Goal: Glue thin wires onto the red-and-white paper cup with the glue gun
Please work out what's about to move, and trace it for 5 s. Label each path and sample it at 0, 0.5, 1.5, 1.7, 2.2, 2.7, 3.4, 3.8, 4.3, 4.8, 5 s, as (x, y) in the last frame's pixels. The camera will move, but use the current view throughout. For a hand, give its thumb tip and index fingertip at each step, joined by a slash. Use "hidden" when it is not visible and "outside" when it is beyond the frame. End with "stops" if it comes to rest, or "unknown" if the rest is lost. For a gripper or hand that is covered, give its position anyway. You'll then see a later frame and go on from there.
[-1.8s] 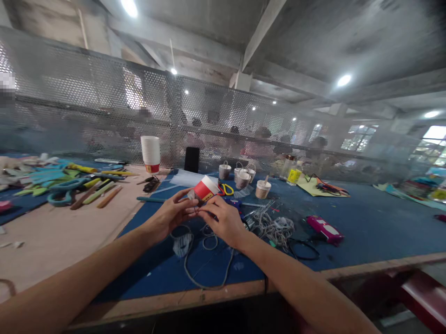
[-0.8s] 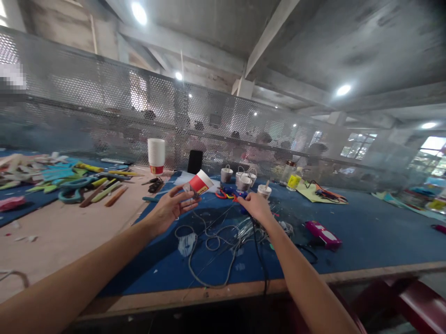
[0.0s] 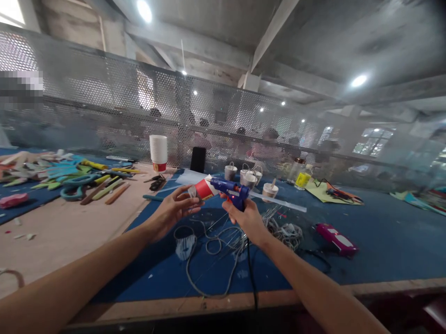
blue hot glue gun: (232, 190) (223, 202) stops
right hand: (223, 202)/(220, 199) (217, 214)/(220, 211) (217, 214)/(220, 209) (217, 214)/(220, 210) stops

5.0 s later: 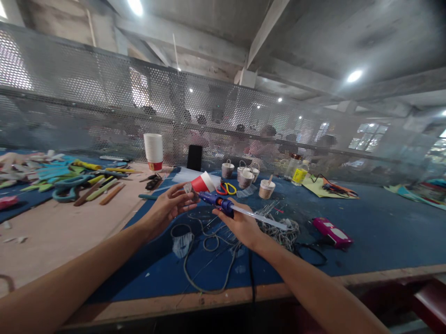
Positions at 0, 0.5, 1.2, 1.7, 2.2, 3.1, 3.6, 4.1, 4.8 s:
red-and-white paper cup: (201, 184) (200, 184) (200, 183) (201, 184) (200, 183) (194, 182) (192, 180) (195, 182) (199, 182)
blue hot glue gun: (220, 201) (220, 201) (220, 202) (220, 201) (220, 201) (225, 190) (233, 194) (230, 199) (236, 206)
left hand: (194, 195)/(193, 186) (194, 196)/(192, 185) (193, 194)/(192, 185) (194, 196)/(194, 187) (193, 194)/(193, 186) (188, 190)/(189, 187) (186, 190)/(183, 184) (184, 185)/(188, 183) (190, 191)/(190, 182)
right hand: (214, 212)/(220, 209) (214, 212)/(220, 209) (215, 211)/(220, 208) (215, 211)/(221, 210) (215, 211)/(220, 209) (223, 198)/(227, 204) (231, 197)/(235, 206) (235, 202)/(243, 208) (189, 210)/(194, 204)

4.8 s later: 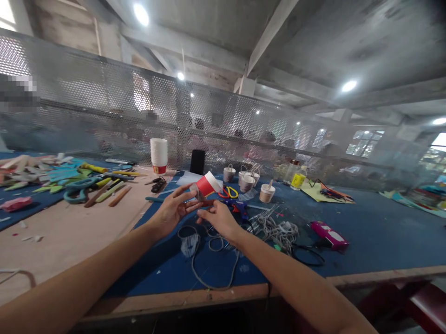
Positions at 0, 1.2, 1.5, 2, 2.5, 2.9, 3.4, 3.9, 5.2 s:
left hand: (197, 194)/(196, 185) (195, 193)/(196, 187) (195, 193)/(198, 189) (196, 194)/(203, 191) (197, 196)/(202, 194) (197, 196)/(203, 195) (197, 196)/(203, 196) (197, 195)/(203, 194) (201, 198)/(199, 193)
right hand: (196, 212)/(200, 207) (209, 203)/(210, 211) (208, 204)/(210, 212) (209, 204)/(210, 211) (209, 205)/(210, 212) (210, 206)/(210, 213) (210, 207)/(211, 212) (210, 203)/(210, 210) (201, 210)/(200, 212)

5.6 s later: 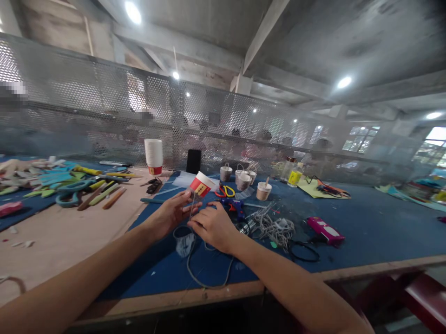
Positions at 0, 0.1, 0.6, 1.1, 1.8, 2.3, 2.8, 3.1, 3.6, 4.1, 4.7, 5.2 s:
blue hot glue gun: (234, 206) (234, 206) (234, 206) (233, 203) (234, 181) (231, 191) (224, 199) (223, 200) stops
right hand: (188, 225)/(192, 225) (187, 225)/(193, 225) (235, 204)/(246, 211) (236, 206)/(248, 213) (232, 194)/(232, 194) (222, 202)/(220, 203) (220, 209)/(221, 208) stops

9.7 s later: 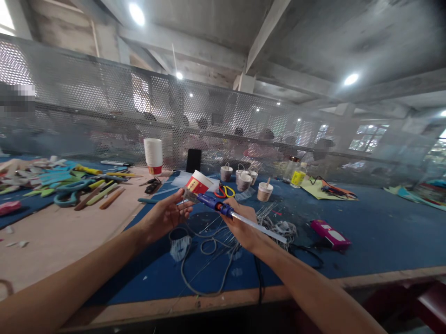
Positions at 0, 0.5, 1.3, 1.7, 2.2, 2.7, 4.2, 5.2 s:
blue hot glue gun: (217, 204) (217, 204) (229, 192) (225, 206) (227, 210) (227, 210) hidden hidden
left hand: (184, 194)/(189, 195) (184, 193)/(190, 193) (179, 189)/(187, 192) (183, 192)/(187, 193) (193, 199)/(191, 193) (193, 201)/(188, 191) (193, 199)/(199, 195) (192, 201)/(199, 197)
right hand: (221, 212)/(222, 210) (221, 211)/(222, 209) (228, 198)/(229, 204) (226, 208)/(236, 218) (204, 208)/(207, 203) (195, 210)/(200, 210) (208, 199)/(211, 206) (209, 200)/(212, 206)

